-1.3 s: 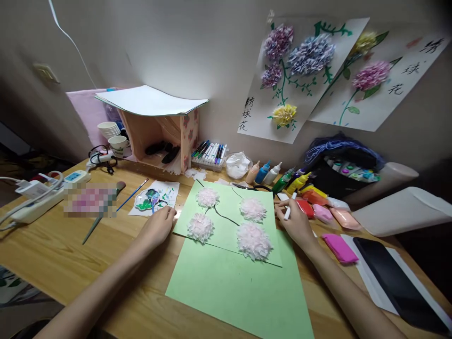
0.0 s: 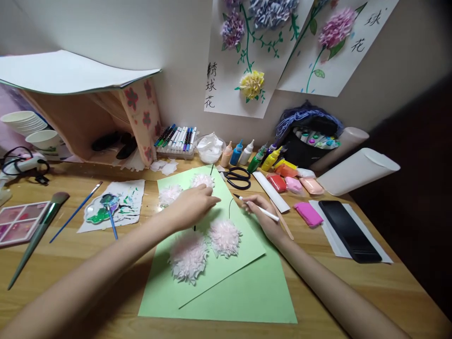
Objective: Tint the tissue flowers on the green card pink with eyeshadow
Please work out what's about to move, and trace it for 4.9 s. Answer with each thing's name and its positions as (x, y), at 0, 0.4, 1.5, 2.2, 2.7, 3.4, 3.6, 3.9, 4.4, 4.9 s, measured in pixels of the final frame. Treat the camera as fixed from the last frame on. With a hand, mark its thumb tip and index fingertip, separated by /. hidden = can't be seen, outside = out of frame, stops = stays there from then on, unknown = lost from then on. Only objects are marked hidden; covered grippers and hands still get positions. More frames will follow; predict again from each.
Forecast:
left hand: (214, 203)/(215, 205) (215, 205)/(220, 205) (217, 206)/(222, 204) stops
right hand: (249, 200)/(244, 201) (243, 204)/(245, 204) (243, 203)/(245, 204) (242, 204)/(244, 206) (243, 203)/(245, 205) (243, 204)/(246, 206) (242, 208)/(244, 209) stops

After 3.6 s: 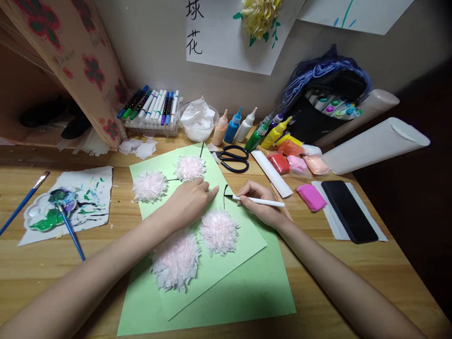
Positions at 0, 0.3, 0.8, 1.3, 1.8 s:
right hand: (238, 197)/(241, 198) (238, 197)/(242, 198) (239, 201)/(242, 203) (239, 197)/(240, 200) (239, 207)/(243, 208)

